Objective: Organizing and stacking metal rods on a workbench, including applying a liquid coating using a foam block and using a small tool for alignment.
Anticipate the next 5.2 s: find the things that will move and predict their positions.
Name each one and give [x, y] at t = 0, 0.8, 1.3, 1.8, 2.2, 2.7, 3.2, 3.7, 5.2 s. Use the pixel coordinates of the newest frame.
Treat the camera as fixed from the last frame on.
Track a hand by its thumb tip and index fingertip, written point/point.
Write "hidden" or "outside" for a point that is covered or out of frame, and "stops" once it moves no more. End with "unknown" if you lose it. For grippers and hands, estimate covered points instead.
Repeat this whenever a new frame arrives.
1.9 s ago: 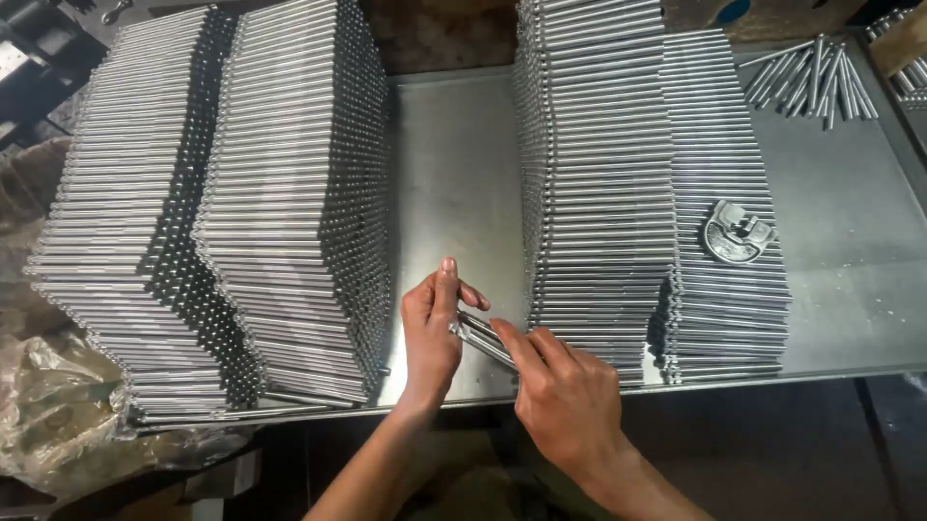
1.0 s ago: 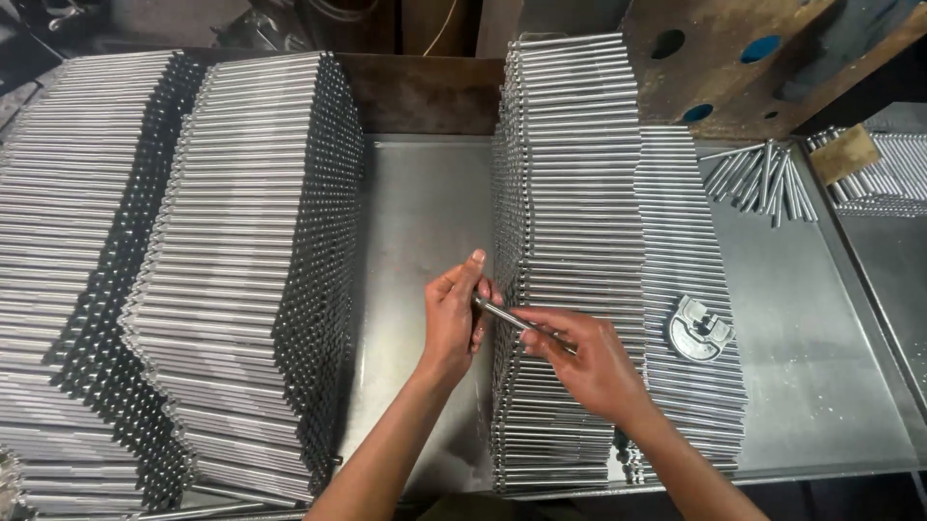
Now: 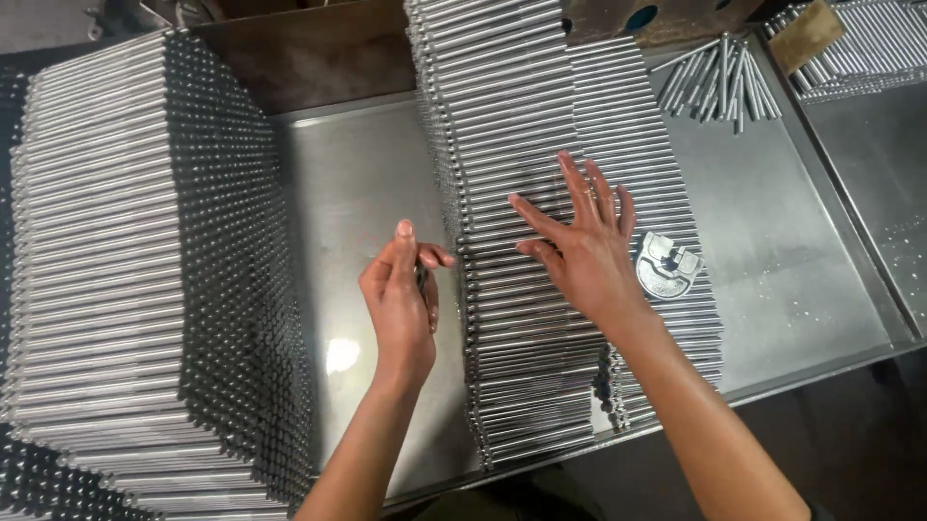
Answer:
small cylindrical metal ring tool: [422, 275] outside outside outside outside outside hidden hidden hidden
left hand: [399, 224]/[432, 265] outside outside unknown

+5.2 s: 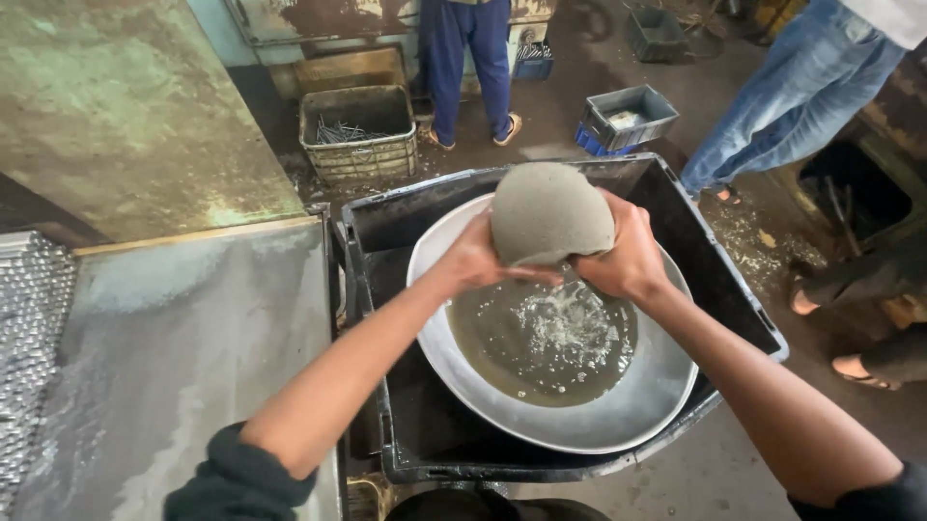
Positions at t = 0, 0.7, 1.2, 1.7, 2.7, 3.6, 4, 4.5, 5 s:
gray foam block: [549, 214] [580, 208] [619, 202] [581, 250] outside hidden hidden hidden hidden
left hand: [540, 285]/[514, 183] [574, 249]/[568, 240] [654, 253]/[625, 217] [603, 317]/[559, 287] outside unknown
right hand: [566, 262]/[567, 212] [570, 253]/[588, 186] [641, 254]/[654, 178] [655, 317]/[649, 242] outside unknown

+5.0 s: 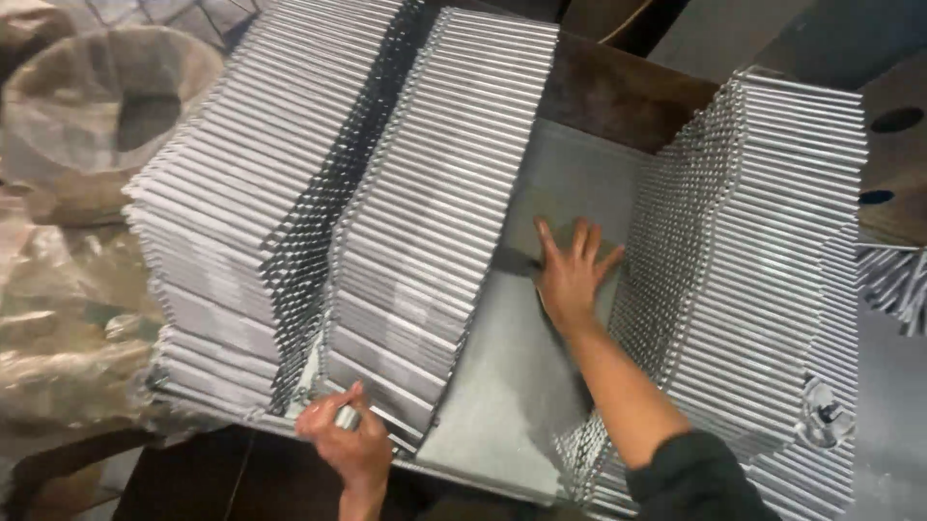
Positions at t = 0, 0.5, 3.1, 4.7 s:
gray foam block: [547, 236] [573, 176] outside outside
small cylindrical metal ring tool: [348, 418] [343, 423] outside hidden
left hand: [362, 390]/[355, 404] [355, 391]/[348, 413] outside unknown
right hand: [557, 274]/[546, 227] [578, 190]/[574, 152] outside outside

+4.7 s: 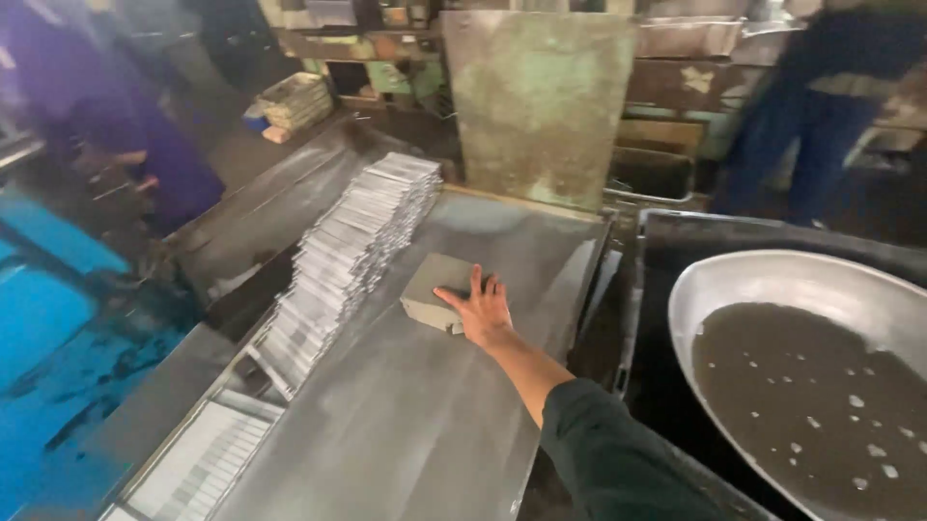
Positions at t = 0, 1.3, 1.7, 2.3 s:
gray foam block: [443, 292] [694, 212] [698, 229] [703, 235]
right hand: [467, 315]/[432, 288] [699, 255]/[715, 206] [719, 297]/[732, 247] outside

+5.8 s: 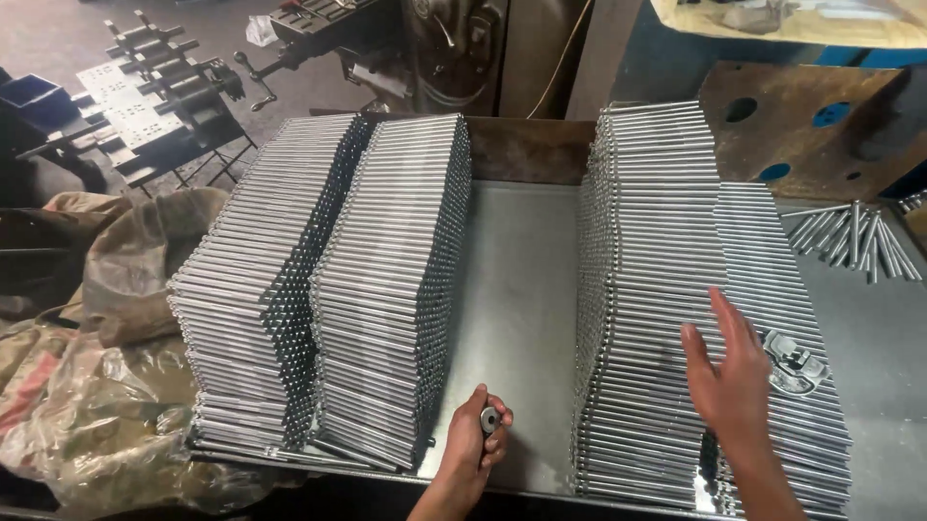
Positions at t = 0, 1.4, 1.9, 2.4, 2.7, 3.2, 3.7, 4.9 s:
small cylindrical metal ring tool: [490, 420] hidden hidden hidden hidden hidden hidden [532, 386]
large handful of steel rods: hidden hidden hidden [501, 385] [497, 416] [503, 417] [513, 421] [714, 394]

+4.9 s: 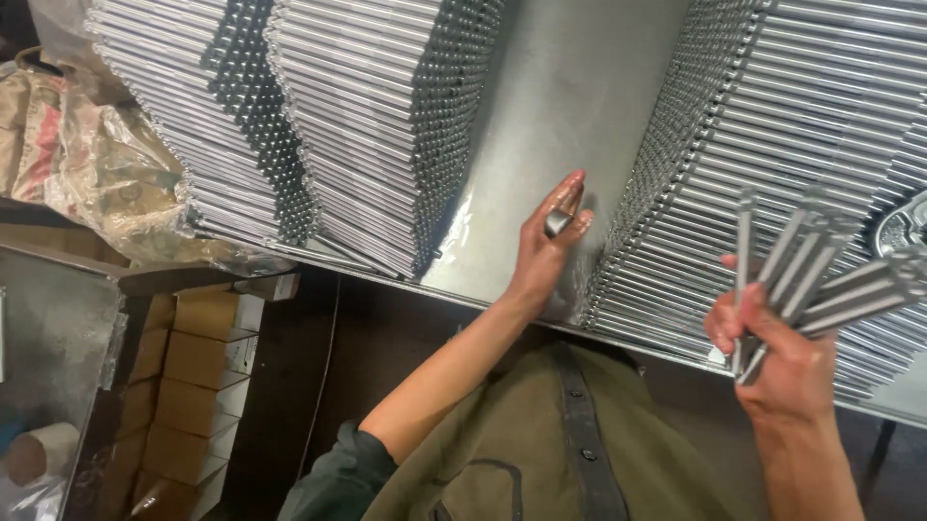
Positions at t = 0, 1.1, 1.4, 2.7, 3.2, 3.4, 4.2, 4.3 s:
small cylindrical metal ring tool: [556, 221] [640, 234] [674, 238] [577, 238] [460, 226] [473, 240] hidden hidden
large handful of steel rods: [801, 282] [907, 291] [906, 275] [874, 310] [561, 271] [545, 259] [527, 246] [522, 246]
left hand: [592, 219]/[577, 174] [684, 226]/[638, 158] [707, 225]/[672, 166] [608, 231]/[611, 203] [480, 206]/[479, 219] [456, 190]/[481, 230] [472, 187]/[498, 231] [473, 185]/[497, 225]
right hand: [744, 292]/[732, 268] [882, 278]/[864, 261] [853, 268]/[854, 264] [808, 305]/[810, 291] [540, 295]/[566, 289] [525, 288]/[582, 260] [515, 272]/[525, 286] [517, 273]/[523, 283]

